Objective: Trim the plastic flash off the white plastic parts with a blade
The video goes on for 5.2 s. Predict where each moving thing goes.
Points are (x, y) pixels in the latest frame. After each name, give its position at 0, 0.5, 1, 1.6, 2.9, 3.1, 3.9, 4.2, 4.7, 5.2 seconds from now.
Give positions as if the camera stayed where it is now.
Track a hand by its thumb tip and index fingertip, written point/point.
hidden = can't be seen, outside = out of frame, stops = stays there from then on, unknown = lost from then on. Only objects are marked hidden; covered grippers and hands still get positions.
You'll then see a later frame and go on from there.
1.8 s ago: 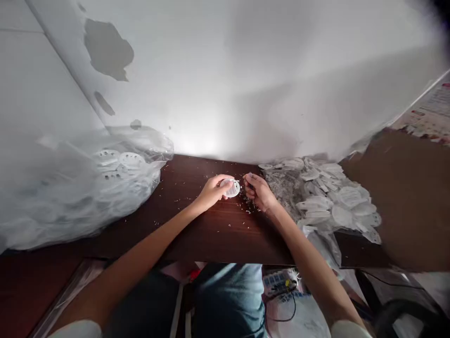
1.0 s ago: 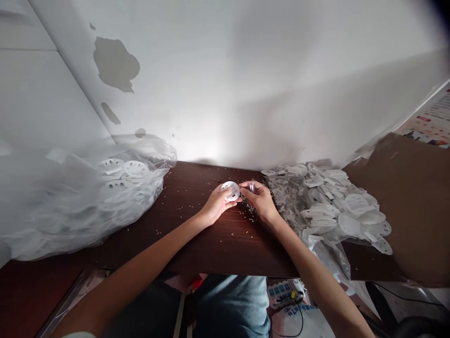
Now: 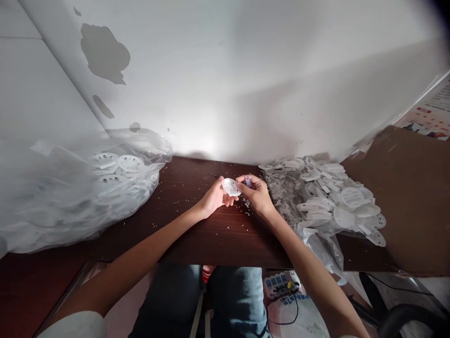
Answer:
left hand: (223, 175)/(236, 191) (231, 185)/(232, 177) (235, 193)/(232, 177) (235, 196)/(233, 178) (230, 183)/(234, 178) (223, 171)/(234, 182) (234, 187)/(235, 174) (238, 191)/(240, 177) (239, 193)/(241, 178) (237, 190)/(242, 180)
right hand: (237, 183)/(238, 181) (242, 179)/(244, 178) (238, 181)/(239, 180) (237, 182)/(238, 181) (241, 178)/(244, 178) (244, 176)/(246, 176) (242, 178)/(243, 178) stops

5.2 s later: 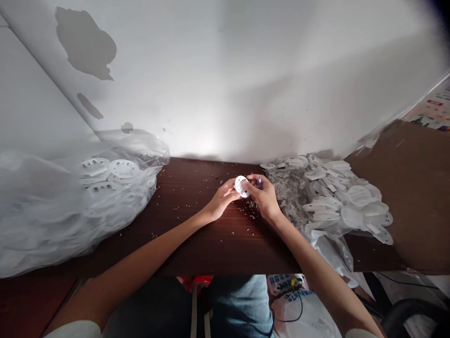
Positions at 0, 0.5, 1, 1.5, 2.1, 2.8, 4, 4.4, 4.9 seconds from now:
white oval plastic part: (242, 186) (241, 188) (238, 190) (232, 190) (233, 187) (228, 182) (226, 185) (227, 187) (221, 180)
purple-handled trimming blade: (259, 181) (255, 182) (251, 186) (251, 187) (248, 200) (246, 192) (240, 190) (239, 188) (270, 177)
left hand: (241, 193)/(246, 182) (238, 191)/(240, 177) (239, 189)/(241, 187) (239, 191)/(237, 188) (226, 174)/(240, 184) (234, 186)/(228, 171) (234, 189)/(228, 178) (234, 191)/(230, 180) (230, 183)/(219, 173)
right hand: (244, 182)/(248, 178) (246, 181)/(244, 183) (243, 185)/(241, 184) (240, 187)/(238, 185) (249, 194)/(239, 190) (243, 190)/(238, 185) (239, 194)/(234, 187) (240, 195)/(234, 192) (265, 172)/(260, 172)

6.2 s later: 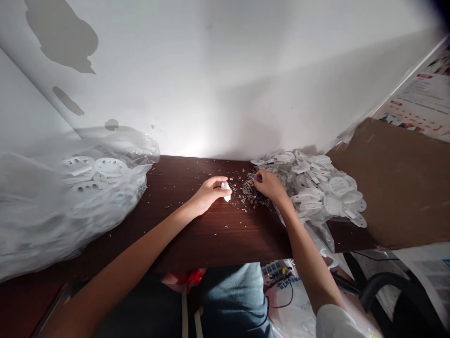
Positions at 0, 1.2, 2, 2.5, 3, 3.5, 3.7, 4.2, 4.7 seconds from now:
purple-handled trimming blade: (259, 178) (256, 177) (239, 185) (239, 185) (238, 184) (238, 183) (234, 184) (242, 182) (242, 185)
left hand: (231, 192)/(227, 180) (217, 172)/(226, 185) (228, 179)/(231, 195) (229, 184)/(231, 193) (230, 184)/(232, 193) (227, 185)/(230, 190) (227, 182)/(229, 183) (230, 185)/(230, 186) (229, 185)/(227, 186)
right hand: (256, 181)/(255, 180) (251, 176)/(251, 177) (232, 186)/(228, 185) (230, 188)/(228, 185) (229, 184)/(227, 186) (230, 186)/(230, 185) (227, 187)/(228, 188) (233, 184)/(237, 181) (230, 187)/(233, 183)

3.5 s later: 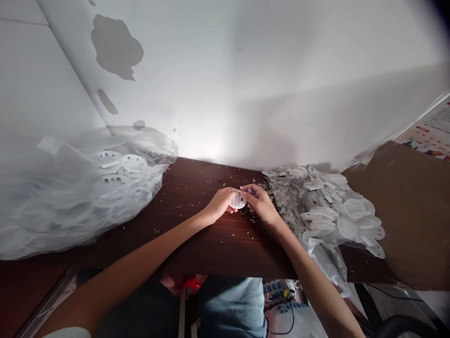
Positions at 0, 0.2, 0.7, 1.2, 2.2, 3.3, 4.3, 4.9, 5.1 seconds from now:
white oval plastic part: (238, 200) (239, 202) (243, 191) (239, 189) (232, 186) (233, 185) (236, 185) stops
left hand: (238, 191)/(241, 197) (239, 189)/(241, 190) (242, 192)/(242, 193) (242, 192)/(238, 193) (239, 189)/(238, 187) (236, 192)/(234, 193) (238, 191)/(240, 189) (238, 191)/(242, 185) (238, 192)/(243, 187)

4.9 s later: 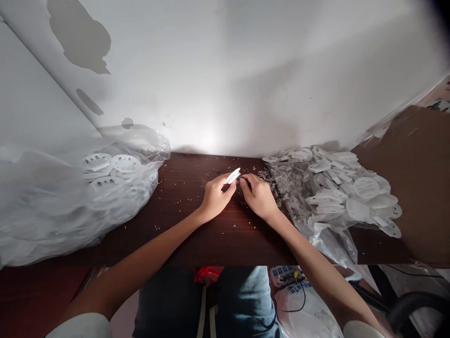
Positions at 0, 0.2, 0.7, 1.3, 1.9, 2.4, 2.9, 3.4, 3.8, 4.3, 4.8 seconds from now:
white oval plastic part: (233, 177) (233, 177) (226, 172) (236, 184) (197, 169) (151, 173) (103, 178) stops
purple-handled trimming blade: (245, 179) (245, 179) (247, 180) (246, 179) (242, 180) (270, 166) (264, 172) stops
white oval plastic part: hidden hidden hidden hidden hidden hidden hidden (253, 152) (240, 181) (237, 177) (236, 176)
left hand: (235, 181)/(238, 175) (235, 182)/(239, 176) (233, 177)/(231, 173) (228, 185)/(239, 179) (196, 174)/(197, 164) (175, 152)/(163, 147) (265, 160)/(273, 157) (245, 154)/(249, 153) (231, 181)/(235, 179) (231, 181)/(232, 173) (232, 182)/(227, 168)
right hand: (242, 180)/(239, 182) (242, 180)/(237, 182) (245, 176)/(241, 181) (241, 180)/(247, 185) (242, 180)/(240, 182) (267, 166)/(269, 165) (264, 172)/(264, 175) (262, 173)/(259, 176) (259, 175)/(258, 179) (254, 171)/(253, 173) (249, 171)/(247, 168)

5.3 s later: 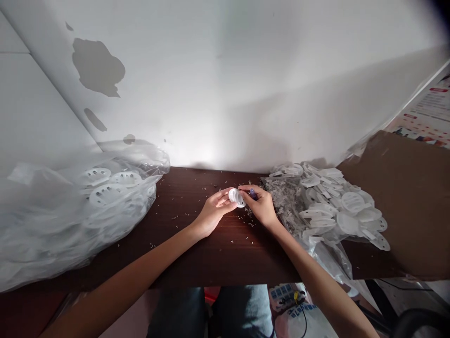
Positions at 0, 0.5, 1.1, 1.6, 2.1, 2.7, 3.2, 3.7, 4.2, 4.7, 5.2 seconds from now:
purple-handled trimming blade: (252, 193) (251, 196) (251, 197) (251, 193) (246, 198) (246, 198) (246, 203) (246, 199) (252, 196) (282, 191) (282, 196)
white oval plastic part: (237, 197) (236, 196) (237, 197) (237, 196) (233, 198) (231, 196) (231, 196) (231, 197) (229, 194) (245, 210) (246, 212)
left hand: (237, 204)/(236, 190) (237, 204)/(234, 189) (237, 204)/(235, 190) (233, 200)/(236, 188) (231, 195)/(235, 194) (224, 189)/(237, 192) (223, 190)/(236, 192) (226, 192)/(236, 194) (223, 190)/(232, 190) (239, 205)/(245, 205) (240, 206)/(248, 209)
right hand: (243, 192)/(239, 189) (242, 193)/(237, 190) (243, 194)/(237, 193) (242, 192)/(240, 193) (237, 197)/(240, 197) (238, 195)/(243, 198) (239, 193)/(242, 198) (237, 196)/(241, 197) (250, 186)/(248, 187) (297, 181)/(276, 200) (297, 183)/(280, 207)

